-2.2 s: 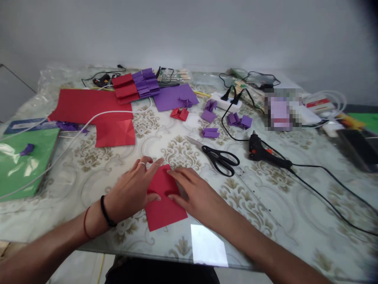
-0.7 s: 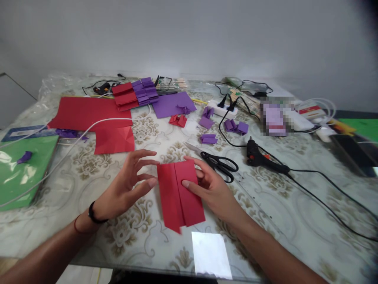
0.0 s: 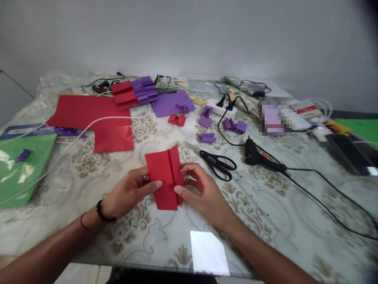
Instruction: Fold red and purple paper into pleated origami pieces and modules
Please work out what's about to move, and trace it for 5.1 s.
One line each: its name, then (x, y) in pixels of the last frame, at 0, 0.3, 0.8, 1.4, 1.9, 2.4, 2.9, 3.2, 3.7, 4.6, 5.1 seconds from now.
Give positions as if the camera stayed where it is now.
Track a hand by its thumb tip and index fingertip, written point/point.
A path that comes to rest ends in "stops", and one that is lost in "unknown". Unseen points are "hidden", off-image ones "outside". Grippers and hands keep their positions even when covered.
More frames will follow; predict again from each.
creased red paper sheet: (165, 177) (166, 181) (167, 184) (157, 195) (167, 195) (172, 204) (174, 203) (169, 205) (162, 215) (175, 199) (173, 193)
left hand: (165, 183)/(172, 177) (163, 184)/(169, 176) (163, 185)/(167, 168) (161, 185)/(153, 193) (165, 185)/(165, 196) (170, 194)/(163, 209) (170, 196)/(152, 210) (167, 192)/(155, 206) (165, 188)/(158, 200) (169, 196)/(157, 206) (167, 199)/(159, 202)
right hand: (174, 184)/(181, 174) (174, 188)/(180, 178) (180, 180)/(185, 175) (169, 213)/(165, 196) (174, 185)/(175, 189) (173, 187)/(175, 192) (175, 186)/(185, 196) (175, 187)/(189, 200) (171, 189)/(170, 195) (191, 174)/(189, 182) (186, 172)/(185, 177)

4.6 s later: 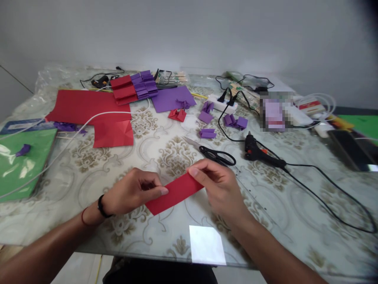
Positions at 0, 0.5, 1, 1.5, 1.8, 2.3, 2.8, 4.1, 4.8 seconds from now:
creased red paper sheet: (174, 192) (172, 187) (170, 185) (167, 208) (173, 201) (159, 170) (158, 171) (159, 183) (169, 172)
left hand: (168, 189)/(156, 199) (166, 193)/(159, 196) (171, 197)/(152, 206) (166, 186)/(162, 191) (160, 176)/(157, 184) (144, 154)/(140, 161) (161, 178)/(162, 159) (172, 189)/(169, 172) (150, 167)/(145, 171)
right hand: (189, 168)/(188, 176) (185, 166)/(184, 172) (177, 169)/(180, 182) (166, 190)/(172, 199) (171, 185)/(173, 192) (179, 182)/(180, 167) (176, 180)/(172, 168) (164, 189)/(170, 169) (191, 165)/(188, 165)

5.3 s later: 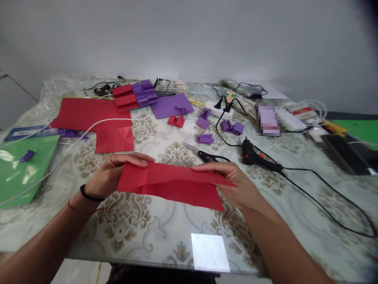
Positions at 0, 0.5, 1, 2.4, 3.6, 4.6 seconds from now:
creased red paper sheet: (172, 184) (172, 222) (178, 189) (178, 219) (184, 225) (176, 210)
left hand: (140, 167)/(146, 166) (153, 178)/(158, 189) (175, 186)/(172, 187) (171, 185)/(167, 201) (171, 187)/(177, 177) (160, 168)/(163, 162)
right hand: (199, 177)/(192, 169) (173, 207)/(166, 200) (177, 181)/(172, 175) (175, 189)/(174, 197) (184, 177)/(186, 195) (170, 183)/(172, 195)

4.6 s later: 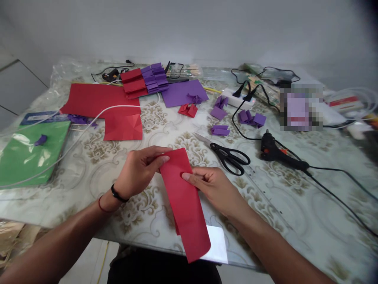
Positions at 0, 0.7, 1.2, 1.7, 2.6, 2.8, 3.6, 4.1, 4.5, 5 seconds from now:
creased red paper sheet: (185, 201) (184, 195) (178, 185) (175, 177) (182, 185) (184, 197) (184, 211) (161, 163) (178, 175) (175, 185)
left hand: (169, 158)/(172, 151) (169, 165)/(165, 165) (167, 159)/(159, 159) (157, 151)/(150, 151) (167, 160)/(163, 156) (169, 168)/(168, 159) (172, 183)/(171, 187) (144, 148)/(141, 150) (157, 156)/(156, 159) (178, 182)/(157, 193)
right hand: (180, 173)/(180, 185) (179, 178)/(194, 191) (182, 180)/(189, 190) (185, 183)/(194, 191) (185, 173)/(187, 180) (182, 181)/(187, 189) (181, 189)/(182, 193) (207, 169)/(199, 160) (204, 173)/(198, 173) (197, 175)/(200, 181)

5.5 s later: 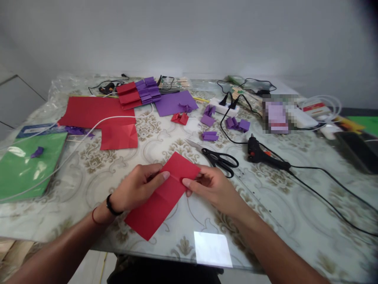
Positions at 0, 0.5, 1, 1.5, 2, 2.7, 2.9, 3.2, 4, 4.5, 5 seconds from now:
creased red paper sheet: (164, 193) (189, 207) (188, 213) (157, 176) (165, 181) (169, 198) (172, 198) (172, 195) (174, 199) (162, 190) (171, 199)
left hand: (170, 173)/(155, 187) (173, 183)/(170, 183) (172, 182)/(171, 187) (139, 151)/(137, 154) (150, 159)/(148, 162) (164, 183)/(166, 184) (172, 190)/(172, 181) (175, 192)/(173, 181) (169, 185)/(172, 188) (158, 178)/(160, 182) (166, 187)/(170, 189)
right hand: (180, 180)/(182, 182) (178, 179)/(180, 187) (176, 187)/(179, 191) (194, 185)/(199, 187) (182, 176)/(179, 174) (178, 188)/(176, 189) (180, 186)/(179, 187) (181, 189)/(181, 186) (183, 188)/(181, 189) (199, 178)/(197, 179) (180, 189)/(179, 192)

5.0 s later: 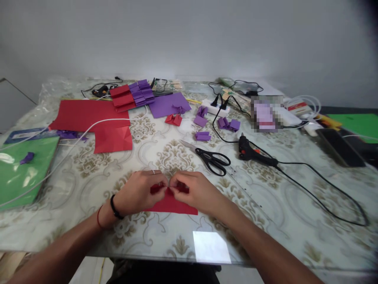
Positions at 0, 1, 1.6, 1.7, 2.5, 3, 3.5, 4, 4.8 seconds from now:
creased red paper sheet: (166, 200) (176, 181) (169, 197) (158, 187) (173, 171) (163, 176) (175, 183) (172, 195) (169, 197)
left hand: (161, 188)/(165, 190) (141, 160)/(141, 159) (160, 181)/(160, 186) (150, 173)/(150, 178) (170, 183)/(164, 151) unknown
right hand: (175, 190)/(174, 192) (192, 177)/(192, 180) (183, 187)/(181, 190) (190, 183)/(190, 186) (170, 177)/(181, 187) (181, 169)/(180, 172) (180, 173)/(181, 156) (174, 178)/(166, 168) (184, 180)/(179, 176)

